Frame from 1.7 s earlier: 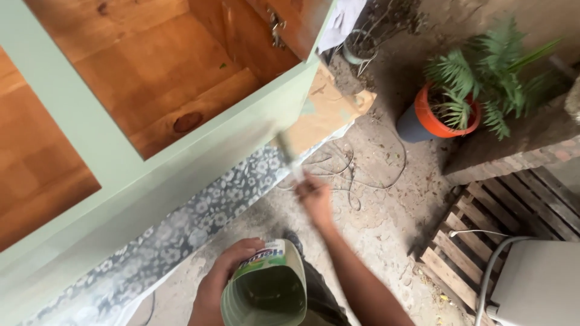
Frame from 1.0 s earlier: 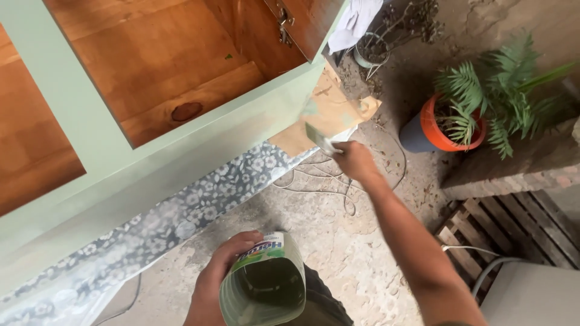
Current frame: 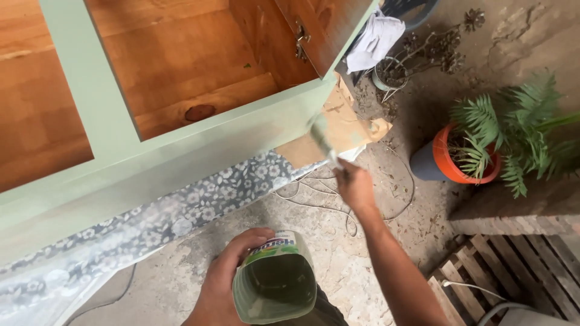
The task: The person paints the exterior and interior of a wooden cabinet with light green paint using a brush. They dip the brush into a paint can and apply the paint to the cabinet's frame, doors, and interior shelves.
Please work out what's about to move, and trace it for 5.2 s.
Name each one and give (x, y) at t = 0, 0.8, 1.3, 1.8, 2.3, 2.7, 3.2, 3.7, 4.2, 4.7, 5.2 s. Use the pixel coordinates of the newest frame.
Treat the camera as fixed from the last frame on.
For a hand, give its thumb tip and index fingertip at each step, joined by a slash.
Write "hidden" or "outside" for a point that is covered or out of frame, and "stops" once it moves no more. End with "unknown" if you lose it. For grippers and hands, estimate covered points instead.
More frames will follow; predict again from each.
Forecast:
white-handled paintbrush: (331, 154) (313, 134) (260, 166) (294, 169) (317, 153) (308, 157) (279, 161) (259, 168) (228, 199) (312, 233) hidden
cut plastic paint container: (275, 277) (254, 285) (222, 300) (208, 294) (193, 298) (180, 294) (181, 294) (193, 302) (192, 318) outside outside
left hand: (286, 294)/(268, 236) (264, 304)/(252, 245) (219, 299)/(223, 262) (206, 293)/(210, 256) (192, 297)/(198, 261) (164, 288)/(181, 265) (153, 293)/(175, 271) (178, 293)/(191, 270) outside/(183, 281) outside/(125, 312) outside
right hand: (335, 172)/(337, 159) (310, 152)/(316, 138) (262, 193)/(270, 169) (299, 193)/(296, 203) (310, 164)/(319, 154) (302, 168)/(310, 160) (273, 168)/(279, 163) (253, 182)/(254, 184) (247, 211)/(252, 219) (333, 289)/(315, 234) unknown

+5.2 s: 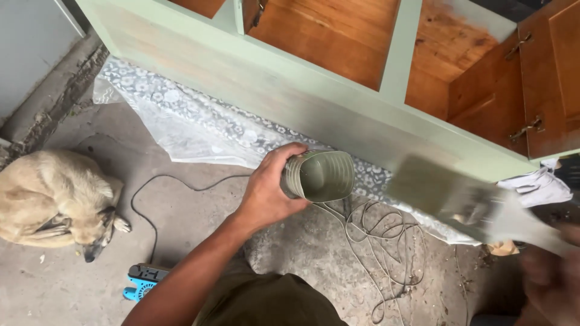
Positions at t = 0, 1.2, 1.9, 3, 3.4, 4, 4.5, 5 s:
white-handled paintbrush: hidden (285, 96) (282, 66) outside outside outside outside outside
cut plastic paint container: (318, 176) (274, 120) (271, 102) (258, 121) (251, 119) (246, 121) (259, 118) (261, 121)
left hand: (308, 202)/(303, 148) (266, 142)/(259, 95) (262, 127)/(250, 87) (275, 136)/(233, 115) (269, 131)/(226, 114) (264, 132)/(221, 114) (278, 130)/(234, 114) (279, 136)/(236, 116)

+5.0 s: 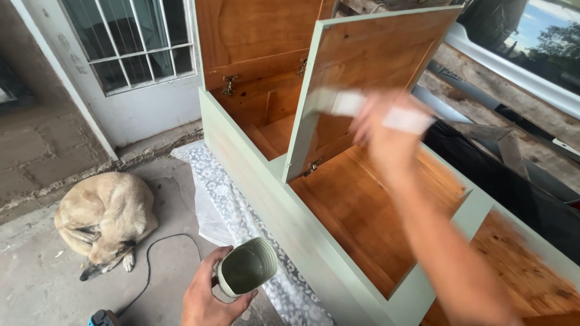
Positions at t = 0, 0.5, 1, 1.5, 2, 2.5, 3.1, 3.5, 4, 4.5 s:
white-handled paintbrush: (364, 107) (338, 185) (325, 175) (328, 180) (332, 174) (343, 151) (351, 132) (366, 131) (358, 136) (345, 145)
cut plastic paint container: (246, 267) (241, 271) (237, 277) (232, 277) (228, 280) (228, 278) (233, 272) (236, 264) stops
left hand: (253, 292)/(228, 250) (247, 297)/(224, 254) (244, 306)/(218, 260) (239, 307)/(212, 263) (235, 306)/(209, 263) (236, 303)/(211, 261) (242, 297)/(217, 254) (246, 288)/(223, 248) stops
right hand: (374, 102)/(367, 110) (340, 181)/(334, 182) (329, 173)/(325, 175) (330, 176)/(326, 177) (338, 169)/(332, 169) (350, 138)/(348, 142) (371, 133)/(364, 135) (377, 138)/(372, 139) (369, 124)/(363, 136) (364, 147)/(356, 151)

